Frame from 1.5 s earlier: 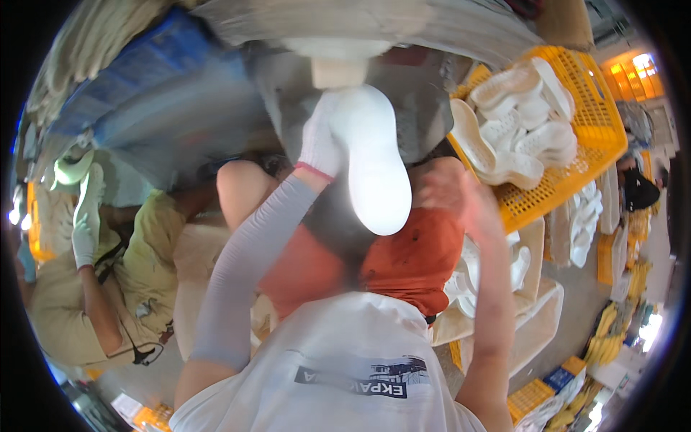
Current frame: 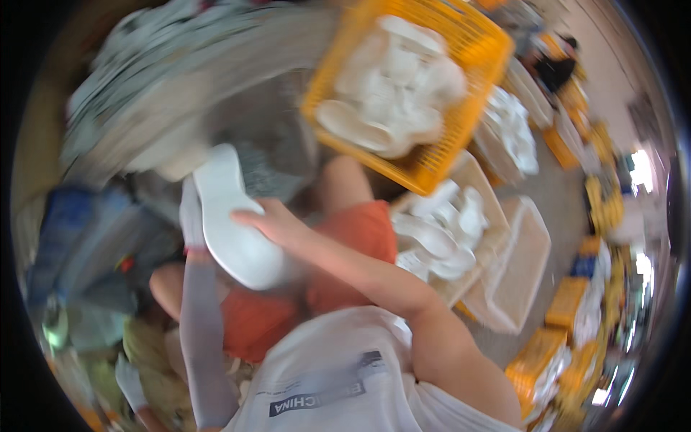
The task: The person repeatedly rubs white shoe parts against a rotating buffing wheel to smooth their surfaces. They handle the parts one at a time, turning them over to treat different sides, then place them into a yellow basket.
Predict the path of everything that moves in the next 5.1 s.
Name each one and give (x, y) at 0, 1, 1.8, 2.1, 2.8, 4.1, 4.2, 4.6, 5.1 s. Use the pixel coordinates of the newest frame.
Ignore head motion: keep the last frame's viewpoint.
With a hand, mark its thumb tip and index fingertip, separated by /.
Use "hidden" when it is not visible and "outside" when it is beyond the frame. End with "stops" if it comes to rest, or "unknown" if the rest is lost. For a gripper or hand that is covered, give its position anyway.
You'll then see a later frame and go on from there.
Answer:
white shoe sole: hidden (407, 109) (268, 171) (255, 134) (267, 146) (258, 181) (260, 183) (228, 187) (229, 159)
left hand: (196, 176)/(214, 169) (371, 154)/(367, 147) (272, 171)/(274, 158) (251, 141)/(249, 134) (251, 138)/(244, 131) (256, 169)/(256, 174) (223, 169)/(240, 173) (209, 167)/(225, 154) (206, 160)/(228, 151)
right hand: (234, 216)/(233, 209) (436, 137)/(439, 128) (310, 197)/(313, 159) (253, 147)/(263, 126) (283, 162)/(289, 134) (282, 257)/(257, 228) (274, 232)/(276, 205) (211, 229)/(215, 208) (225, 182)/(234, 164)

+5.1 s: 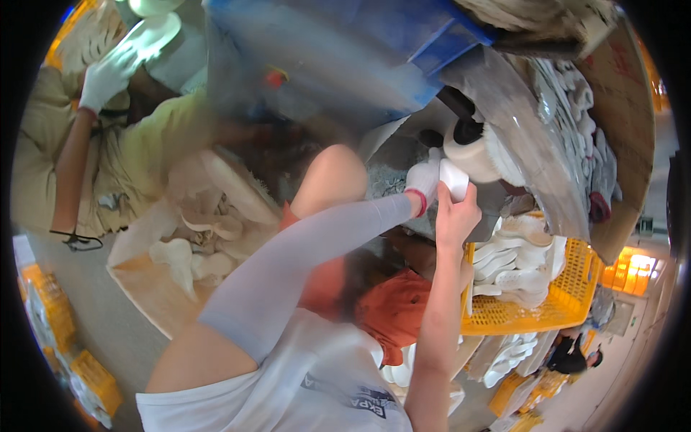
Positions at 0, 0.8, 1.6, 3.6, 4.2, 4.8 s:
white shoe sole: (452, 179) (439, 191) (431, 225) hidden hidden hidden
white shoe sole: (472, 288) (472, 288) (472, 288) (445, 173) (464, 196) (430, 191)
left hand: (435, 150)/(448, 167) (440, 164)/(437, 173) (421, 146)/(429, 157) (429, 178)/(424, 160) (460, 189)/(462, 172) (451, 179)/(449, 175)
right hand: (442, 190)/(457, 192) (434, 228)/(442, 232) (429, 270)/(443, 243) (477, 188)/(477, 187) (479, 232)/(498, 222) (459, 189)/(467, 178)

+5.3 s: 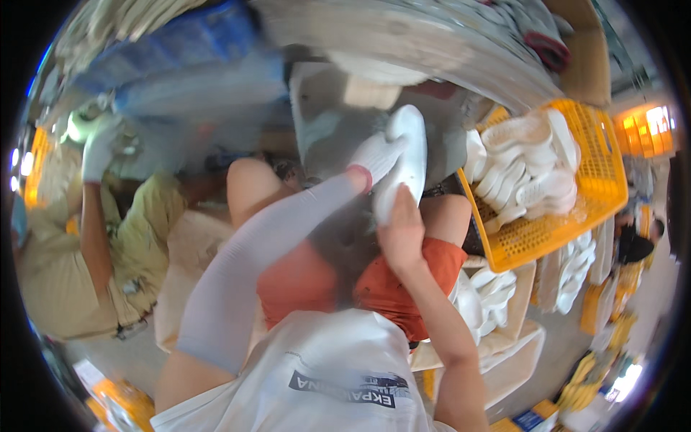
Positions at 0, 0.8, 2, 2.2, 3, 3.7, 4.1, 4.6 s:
white shoe sole: (403, 164) (373, 142) (363, 144) (363, 158) (367, 144) (377, 178) (358, 164) (355, 185)
left hand: (397, 140)/(391, 146) (378, 113)/(397, 118) (360, 117)/(365, 119) (363, 118)/(360, 116) (365, 125)/(364, 123) (370, 140)/(369, 134) (381, 146)/(368, 136) (375, 208)/(365, 171)
right hand: (384, 222)/(402, 194) (379, 167)/(399, 151) (362, 184)/(376, 171) (356, 185)/(370, 167) (366, 178)/(377, 172) (387, 162)/(387, 153) (369, 160)/(352, 158) (374, 156)/(348, 159)

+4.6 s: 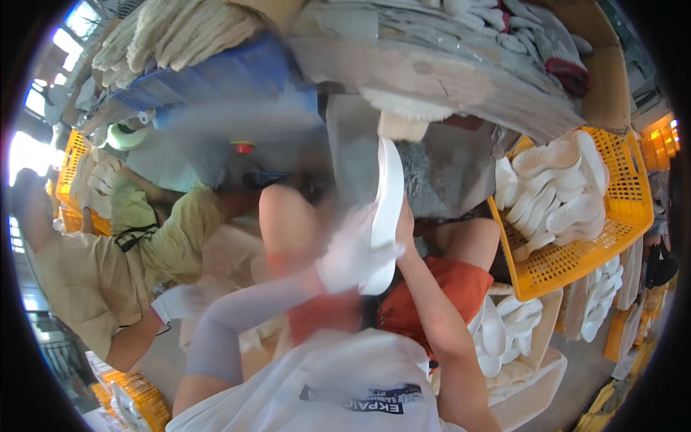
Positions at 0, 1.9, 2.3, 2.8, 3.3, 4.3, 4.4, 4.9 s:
white shoe sole: (384, 214) (434, 216) (389, 208) hidden hidden hidden hidden hidden
white shoe sole: (504, 181) (504, 181) (504, 181) (504, 181) (541, 203) (405, 173) (422, 192) (438, 154)
left hand: (403, 236)/(395, 200) (413, 184)/(417, 160) (385, 167)/(397, 163) (424, 217)/(427, 209) (441, 204)/(449, 209) (410, 159)/(403, 154) (423, 153)/(423, 151) (415, 156)/(407, 147)
right hand: (406, 184)/(381, 186) (461, 227)/(463, 215) (393, 182)/(398, 175) (544, 302)/(555, 299) (526, 226)/(535, 217) (432, 136)/(445, 133) (435, 148)/(450, 136) (451, 172)/(452, 155)

